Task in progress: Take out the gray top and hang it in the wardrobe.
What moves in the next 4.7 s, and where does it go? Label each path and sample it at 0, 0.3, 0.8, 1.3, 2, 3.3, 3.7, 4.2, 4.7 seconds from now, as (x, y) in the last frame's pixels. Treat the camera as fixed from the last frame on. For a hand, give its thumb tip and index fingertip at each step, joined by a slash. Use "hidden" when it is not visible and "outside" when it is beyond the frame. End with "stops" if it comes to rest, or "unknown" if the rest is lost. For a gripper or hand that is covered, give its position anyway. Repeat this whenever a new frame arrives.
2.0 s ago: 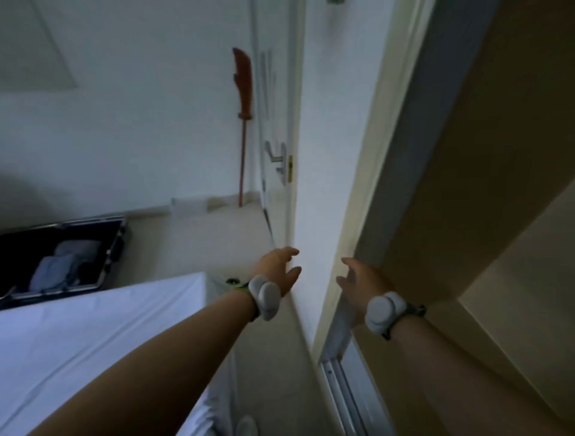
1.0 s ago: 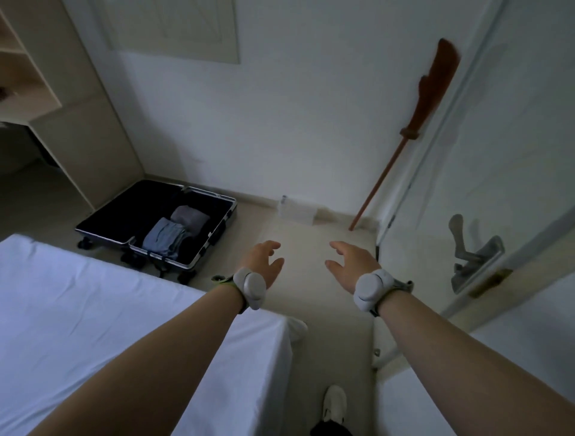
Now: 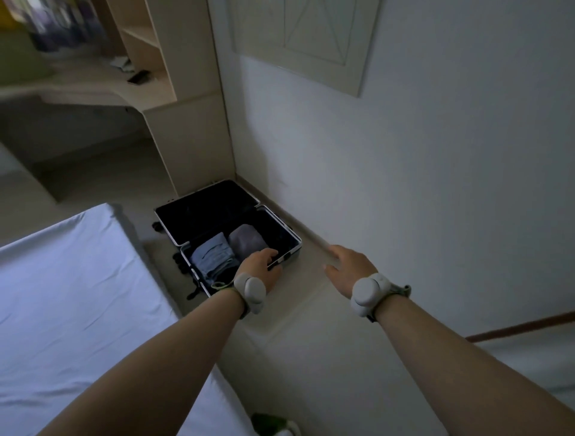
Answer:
gray top with black sleeves: (247, 240) (247, 240) (247, 240) (247, 240) (247, 240) (244, 233) (239, 214) (217, 189) (186, 154)
left hand: (280, 265)/(276, 250) (272, 224)/(267, 217) (266, 191)/(257, 188) (240, 191)/(233, 191) (232, 231)/(225, 231) (256, 245)/(240, 235) (237, 218)/(234, 215) (208, 182)/(204, 180) (195, 144)/(155, 136)
right hand: (324, 264)/(328, 245) (307, 220)/(306, 207) (293, 179)/(289, 173) (264, 179)/(262, 176) (248, 215)/(245, 210) (247, 233)/(249, 233) (245, 204)/(243, 204) (225, 176)/(220, 175) (180, 143)/(179, 141)

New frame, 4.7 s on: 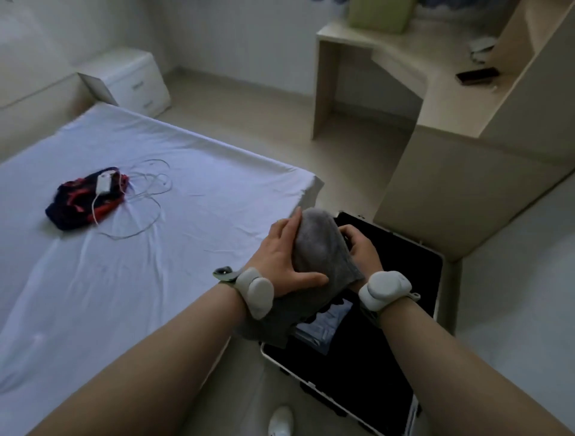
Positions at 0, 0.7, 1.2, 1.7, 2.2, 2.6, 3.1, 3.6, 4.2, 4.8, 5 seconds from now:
gray top with black sleeves: (310, 265) outside outside hidden hidden hidden outside outside hidden hidden hidden
left hand: (322, 275)/(299, 209) (130, 386)/(116, 374) unknown
right hand: (322, 243)/(325, 238) (147, 340)/(107, 345) outside unknown

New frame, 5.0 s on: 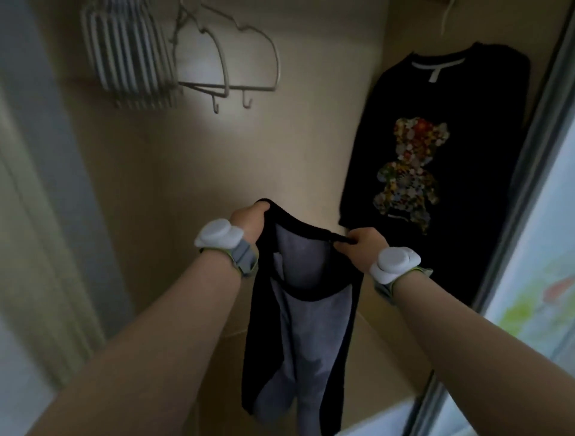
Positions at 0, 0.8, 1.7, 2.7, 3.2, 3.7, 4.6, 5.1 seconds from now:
gray top with black sleeves: (301, 324) (263, 262) (254, 249) (274, 240) (279, 218) (283, 200) (255, 197) (297, 188)
pale thin clothes hanger: (234, 54) (234, 54) (257, 18) (274, 18) (290, 9) (277, 32) (292, 36) (320, 18)
left hand: (271, 204)/(271, 218) (233, 110)/(228, 124) (227, 107)/(222, 123) (246, 86)/(239, 106) unknown
right hand: (334, 241)/(342, 251) (292, 36)/(276, 65) (302, 11)/(291, 31) (315, 20)/outside (330, 7)/(316, 3) (318, 37)/(315, 35) (338, 22)/(327, 26) (368, 7)/(359, 10)

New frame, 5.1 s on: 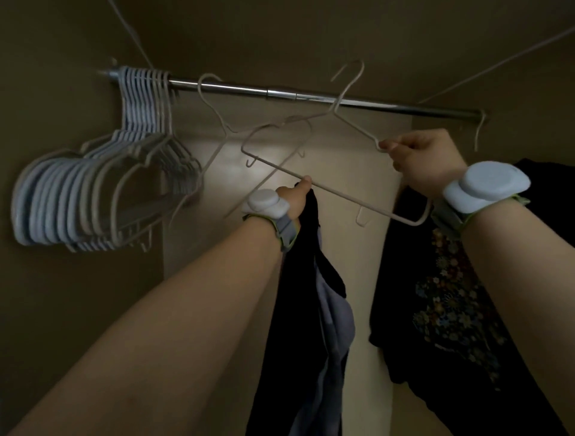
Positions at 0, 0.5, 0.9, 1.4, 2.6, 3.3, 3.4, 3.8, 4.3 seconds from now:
gray top with black sleeves: (307, 328) (364, 391) outside outside outside outside outside outside outside
pale thin clothes hanger: (331, 151) (371, 217) (407, 286) (476, 374) outside (451, 434) (447, 431) (440, 422) (400, 414)
left hand: (313, 174)/(301, 195) (346, 236)/(346, 252) (368, 293)/(366, 305) (332, 354)/(317, 350) (379, 375)/(384, 362) (276, 320)/(279, 335) (275, 297)/(277, 314) (317, 295)/(308, 296) (379, 349)/(352, 350)
right hand: (388, 138)/(378, 140) (450, 224)/(432, 222) (438, 269)/(433, 270) (482, 315)/(487, 355) (385, 398)/(396, 428) (455, 376)/(468, 402) (452, 377)/(440, 383) (438, 367)/(433, 379) (406, 360)/(399, 337)

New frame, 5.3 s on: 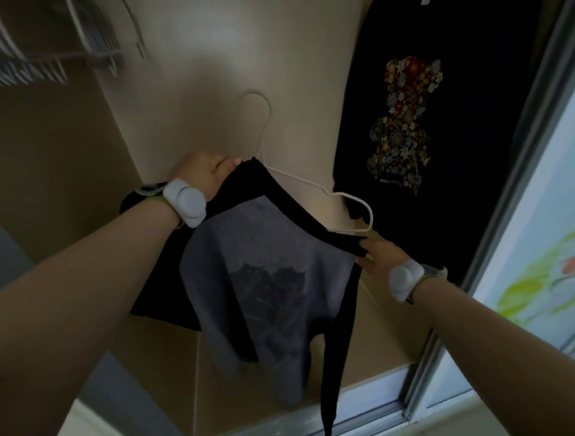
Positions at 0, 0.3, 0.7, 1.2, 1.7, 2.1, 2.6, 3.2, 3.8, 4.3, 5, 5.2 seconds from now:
gray top with black sleeves: (261, 274) (269, 262) (266, 277) (294, 277) (287, 272) (285, 295) (270, 280) (280, 292) (292, 258) (350, 166) (374, 85) (374, 88)
pale thin clothes hanger: (265, 184) (260, 163) (263, 196) (268, 193) (263, 186) (266, 175) (247, 169) (263, 178) (280, 134) (347, 10) outside outside
left hand: (237, 157)/(223, 183) (223, 142)/(211, 171) (234, 171)/(219, 198) (248, 190)/(241, 207) (242, 179)/(232, 202) (218, 178)/(218, 170) (215, 160)/(216, 171) (234, 173)/(224, 185) (239, 126)/(245, 135) (308, 74)/(302, 33) (350, 24)/outside (355, 51)/(351, 25)
right hand: (355, 256)/(355, 248) (352, 241)/(357, 239) (364, 217)/(364, 214) (343, 206)/(324, 179) (329, 182)/(328, 180) (331, 176)/(327, 181) (333, 170)/(327, 167) (302, 167)/(301, 172) (380, 143)/(375, 142) (452, 7)/(450, 19) outside outside

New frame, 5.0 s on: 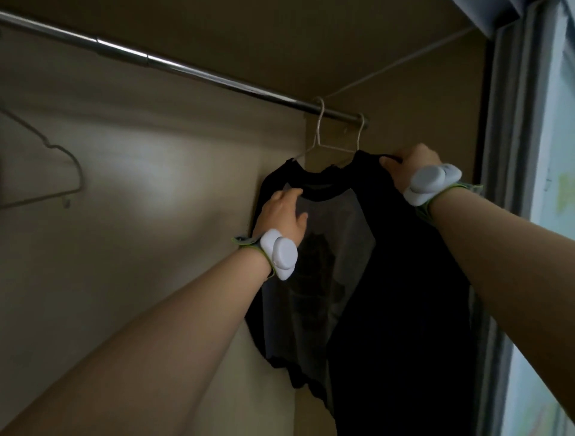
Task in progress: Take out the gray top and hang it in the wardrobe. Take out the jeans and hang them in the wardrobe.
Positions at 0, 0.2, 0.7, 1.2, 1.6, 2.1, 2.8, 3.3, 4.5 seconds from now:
left hand: (304, 210)/(299, 185) (308, 231)/(302, 207) (356, 290)/(350, 256) (334, 396)/(326, 351) outside unknown
right hand: (380, 155)/(388, 173) (388, 169)/(396, 184) (410, 250)/(435, 227) (368, 382)/(368, 334) outside unknown

